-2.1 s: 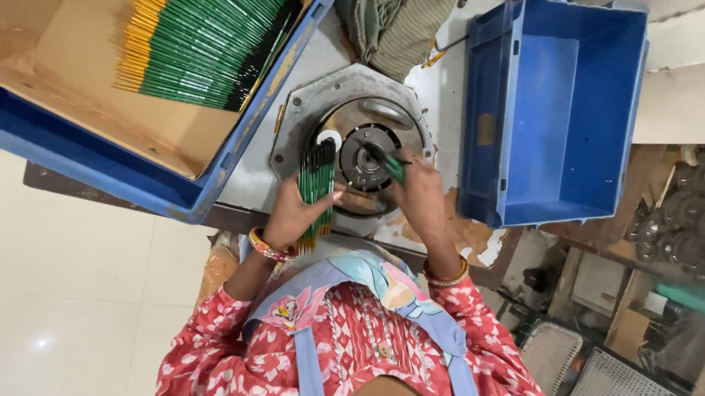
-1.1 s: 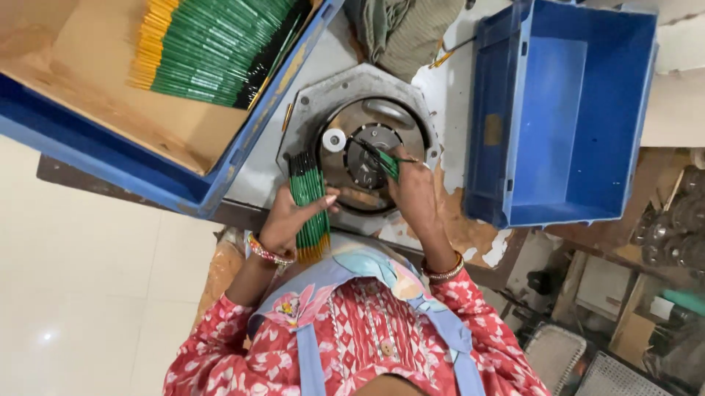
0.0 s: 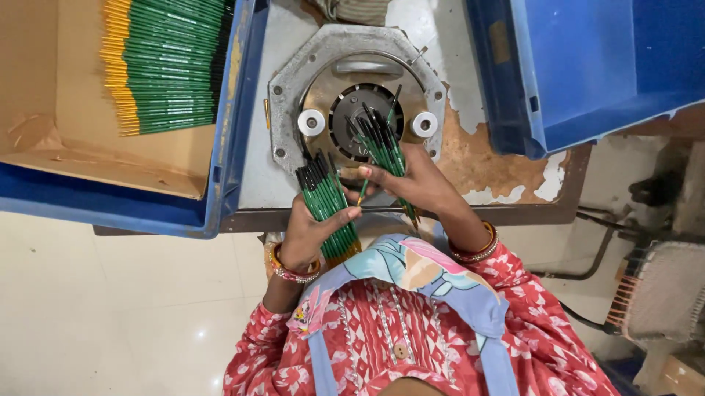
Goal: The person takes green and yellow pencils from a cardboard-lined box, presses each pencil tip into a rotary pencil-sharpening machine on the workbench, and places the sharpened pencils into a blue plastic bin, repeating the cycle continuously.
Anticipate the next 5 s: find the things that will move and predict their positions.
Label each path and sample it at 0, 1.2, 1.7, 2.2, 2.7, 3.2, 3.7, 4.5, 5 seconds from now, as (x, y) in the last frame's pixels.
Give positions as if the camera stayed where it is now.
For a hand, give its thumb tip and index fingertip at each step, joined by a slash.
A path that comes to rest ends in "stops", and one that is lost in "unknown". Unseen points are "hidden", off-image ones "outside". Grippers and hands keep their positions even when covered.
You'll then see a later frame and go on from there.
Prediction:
bunch of green and yellow pencils: (328, 207) hidden hidden hidden (151, 138) stops
bunch of green and yellow pencils: (386, 154) (401, 161) (363, 173) (328, 183) (378, 200) (387, 198) (398, 196) (392, 200) (394, 202)
left hand: (355, 211)/(351, 196) (254, 121)/(244, 81) (413, 263)/(429, 265) (321, 234)/(331, 228) (389, 223)/(392, 197) (384, 217)/(397, 213) (393, 221)/(396, 203) (388, 228)/(398, 210) (391, 229)/(398, 212)
right hand: (364, 171)/(368, 169) (406, 183)/(410, 181) unknown

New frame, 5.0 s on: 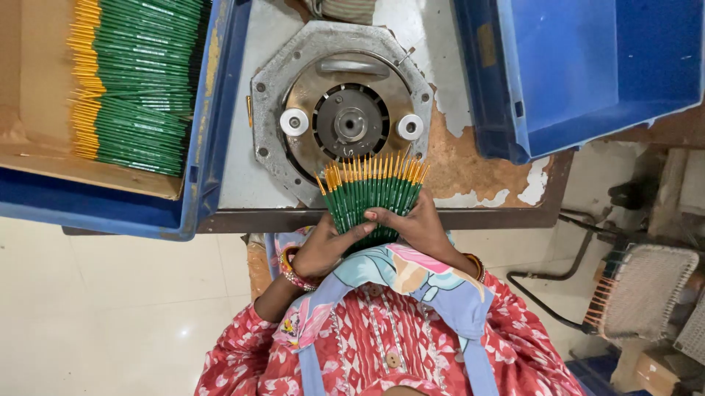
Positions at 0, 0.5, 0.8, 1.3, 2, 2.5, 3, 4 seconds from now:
bunch of green and yellow pencils: (371, 200) (369, 199) (373, 197) (372, 189) (362, 181) (380, 172) (420, 152) (546, 94)
left hand: (368, 227)/(375, 210) (375, 226)/(377, 209) (377, 229)/(376, 214) (390, 236)/(392, 214) (375, 215)/(380, 213) (382, 203)/(385, 213) (345, 172)/(342, 158) (151, 51)/(146, 42)
right hand: (371, 213)/(371, 205) (372, 209)/(372, 198) (370, 215)/(368, 201) (365, 205)/(353, 188) (420, 162)/(413, 151) (429, 159)/(425, 156) (441, 156)/(433, 119) (555, 90)/(564, 95)

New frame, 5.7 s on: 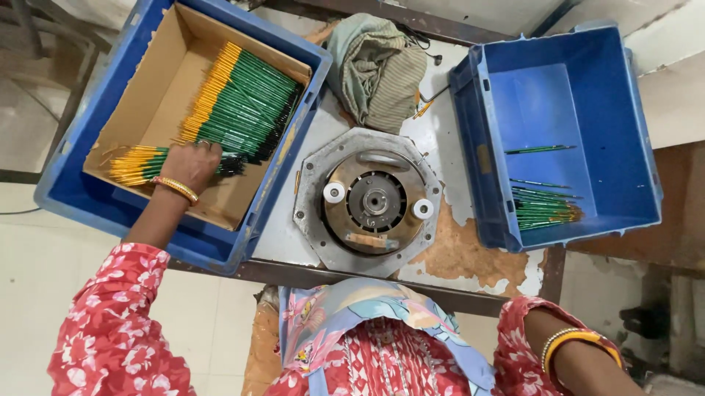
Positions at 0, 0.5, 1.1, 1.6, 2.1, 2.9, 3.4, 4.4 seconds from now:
thick bunch of green and yellow pencils: (176, 164) (182, 150) (253, 180) (350, 261) (343, 256) (325, 259) (331, 245) (342, 251)
small bunch of green and yellow pencils: hidden hidden hidden hidden hidden (395, 202) (376, 227) (385, 237)
left hand: (208, 159)/(208, 155) (198, 152)/(186, 128) (266, 166)/(263, 151) (365, 257)/(370, 240) (359, 255)/(360, 244) (333, 234)/(335, 229) (350, 253)/(347, 237) (359, 256)/(357, 229)

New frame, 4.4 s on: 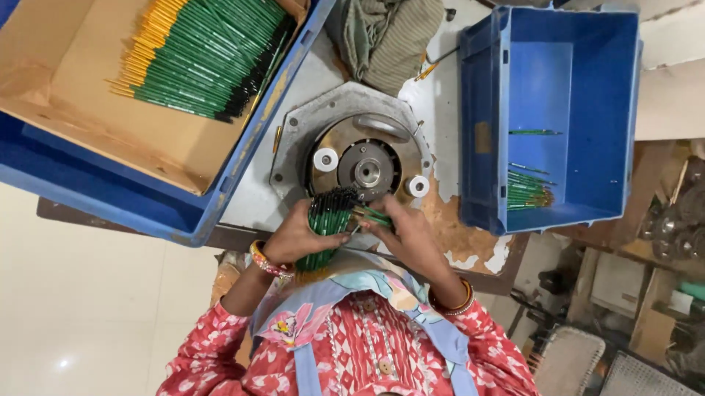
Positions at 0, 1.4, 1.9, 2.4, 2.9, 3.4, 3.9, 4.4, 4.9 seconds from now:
thick bunch of green and yellow pencils: (325, 229) (309, 222) (296, 239) (303, 232) (318, 221) (298, 242) (309, 215) (307, 226) (295, 237)
small bunch of green and yellow pencils: (373, 217) (384, 214) (394, 181) (381, 180) (350, 218) (376, 183) (392, 171) (382, 208) (374, 174)
left hand: (344, 236)/(344, 205) (329, 233)/(330, 205) (309, 223)/(304, 212) (322, 222)/(322, 211) (336, 231)/(331, 202) (309, 225)/(308, 213) (335, 223)/(330, 215) (325, 234)/(324, 216) (311, 224)/(308, 215)
right hand: (366, 223)/(370, 208) (371, 217)/(374, 211) (378, 186)/(375, 178) (391, 184)/(389, 167) (369, 214)/(369, 207) (383, 190)/(381, 172) (395, 195)/(393, 181) (369, 200)/(368, 189) (381, 186)/(377, 169)

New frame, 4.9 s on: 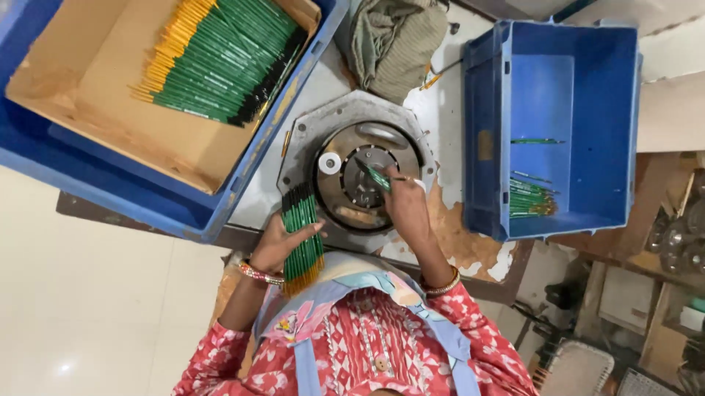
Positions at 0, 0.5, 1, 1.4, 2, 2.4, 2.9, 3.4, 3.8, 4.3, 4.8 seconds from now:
thick bunch of green and yellow pencils: (302, 239) (318, 229) (299, 240) (310, 228) (321, 235) (305, 224) (309, 240) (299, 241) (325, 225) (297, 242) (309, 219)
small bunch of green and yellow pencils: (379, 179) (428, 204) (395, 194) (387, 176) (354, 222) (409, 190) (393, 207) (374, 186) (359, 220) (377, 184) (399, 177)
left hand: (318, 226)/(315, 218) (340, 234)/(343, 211) (317, 233)/(313, 221) (332, 219)/(329, 214) (342, 240)/(345, 224) (327, 217)/(327, 209) (329, 236)/(327, 226) (314, 222)/(315, 216) (344, 236)/(339, 210) (309, 230)/(309, 222) (334, 222)/(331, 213)
right hand: (386, 191)/(382, 175) (390, 205)/(393, 193) (380, 196)/(375, 181) (397, 194)/(399, 181) (357, 229)/(362, 211) (400, 200)/(405, 186) (377, 207)/(375, 191) (383, 195)/(383, 177) (366, 218)/(367, 207) (382, 193)/(382, 181) (394, 200)/(393, 182)

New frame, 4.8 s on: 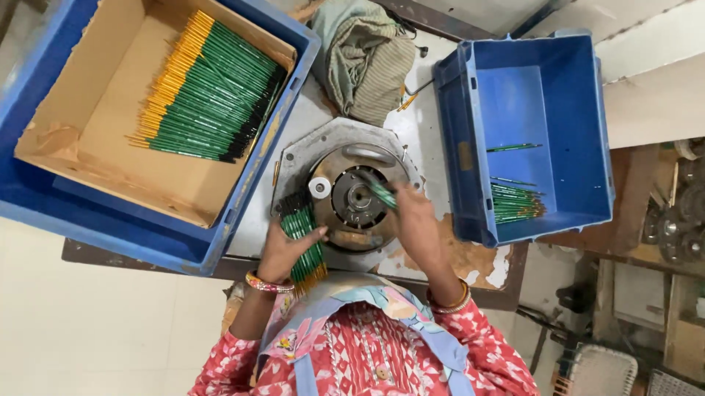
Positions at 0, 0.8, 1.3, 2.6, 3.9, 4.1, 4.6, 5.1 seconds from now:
thick bunch of green and yellow pencils: (302, 242) (306, 246) (307, 252) (297, 260) (309, 245) (303, 266) (318, 244) (297, 266)
small bunch of green and yellow pencils: (383, 195) (377, 196) (369, 230) (364, 199) (405, 217) (363, 205) (351, 239) (366, 206)
left hand: (326, 243)/(323, 234) (328, 249)/(323, 241) (320, 250)/(314, 231) (307, 252)/(306, 238) (333, 250)/(331, 231) (323, 245)/(318, 237) (333, 254)/(331, 231) (308, 253)/(307, 244)
right hand: (381, 217)/(378, 200) (382, 219)/(382, 202) (357, 224)/(358, 211) (373, 213)/(373, 195) (372, 227)/(373, 215) (375, 210)/(377, 195) (352, 244)/(359, 230) (371, 217)/(370, 197)

